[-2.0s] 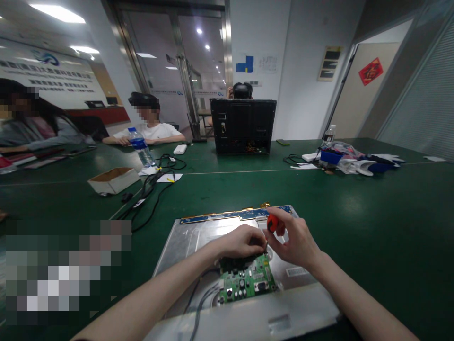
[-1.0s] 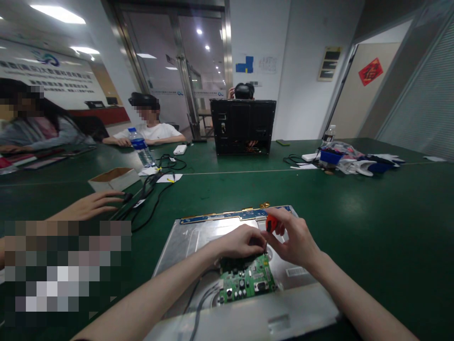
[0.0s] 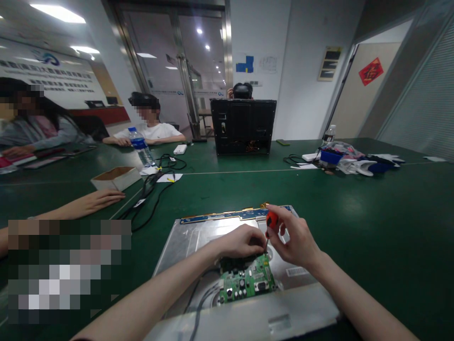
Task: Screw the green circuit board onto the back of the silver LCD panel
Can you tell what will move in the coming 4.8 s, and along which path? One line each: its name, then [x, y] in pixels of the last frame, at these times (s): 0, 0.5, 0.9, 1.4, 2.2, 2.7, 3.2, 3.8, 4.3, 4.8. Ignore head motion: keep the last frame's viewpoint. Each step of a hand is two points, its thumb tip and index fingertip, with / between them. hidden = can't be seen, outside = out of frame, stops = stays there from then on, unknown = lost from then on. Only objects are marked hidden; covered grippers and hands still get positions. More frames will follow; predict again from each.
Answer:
right hand: [271, 228]/[266, 210] [268, 227]/[268, 214] [267, 224]/[270, 211] [272, 223]/[268, 207] [273, 221]/[270, 206] [270, 218]/[273, 206] [270, 220]/[273, 207] stops

